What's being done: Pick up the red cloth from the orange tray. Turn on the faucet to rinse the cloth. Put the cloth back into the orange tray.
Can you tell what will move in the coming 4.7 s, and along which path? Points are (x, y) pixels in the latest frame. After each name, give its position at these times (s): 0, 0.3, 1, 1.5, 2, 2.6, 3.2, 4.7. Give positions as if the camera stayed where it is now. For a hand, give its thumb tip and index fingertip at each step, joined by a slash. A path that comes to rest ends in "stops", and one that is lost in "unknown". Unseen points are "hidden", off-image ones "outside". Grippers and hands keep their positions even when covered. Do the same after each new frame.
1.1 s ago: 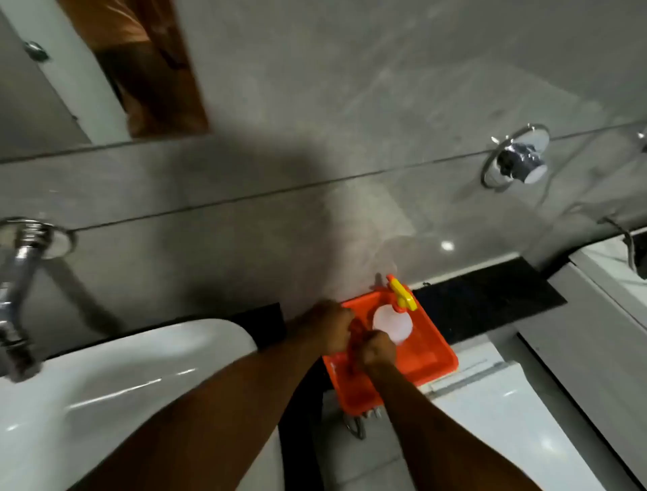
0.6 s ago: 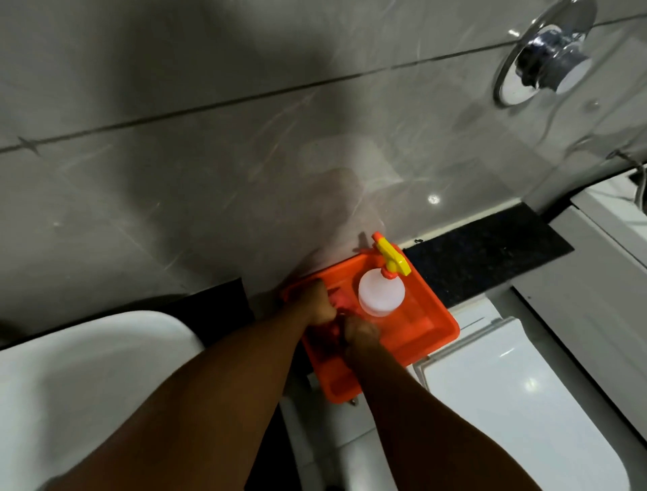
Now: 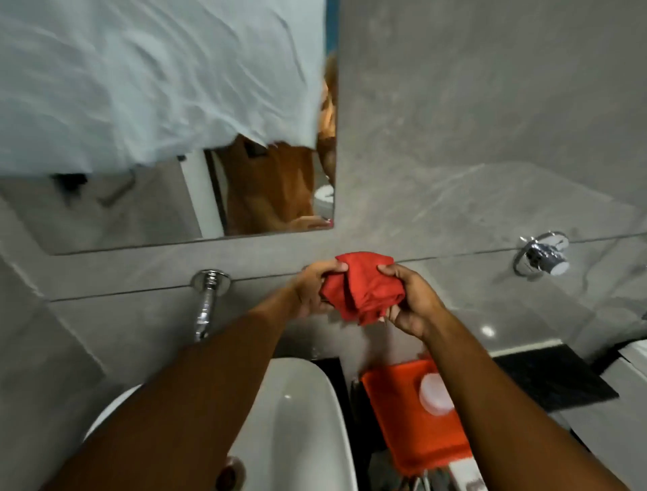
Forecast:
red cloth: (362, 288) (234, 271) (213, 290) (189, 319) (171, 339) (209, 371) (181, 319) (398, 393)
left hand: (343, 265)/(348, 270) (230, 265)/(230, 254) (217, 285)/(194, 287) (220, 300)/(197, 278) (223, 313)/(202, 285) (180, 353)/(214, 343) (232, 313)/(215, 279) (399, 359)/(388, 361)
right hand: (370, 267)/(356, 274) (256, 254)/(254, 262) (256, 249)/(261, 229) (270, 254)/(280, 207) (263, 256)/(279, 209) (266, 258)/(280, 209) (266, 258)/(280, 212) (405, 397)/(404, 396)

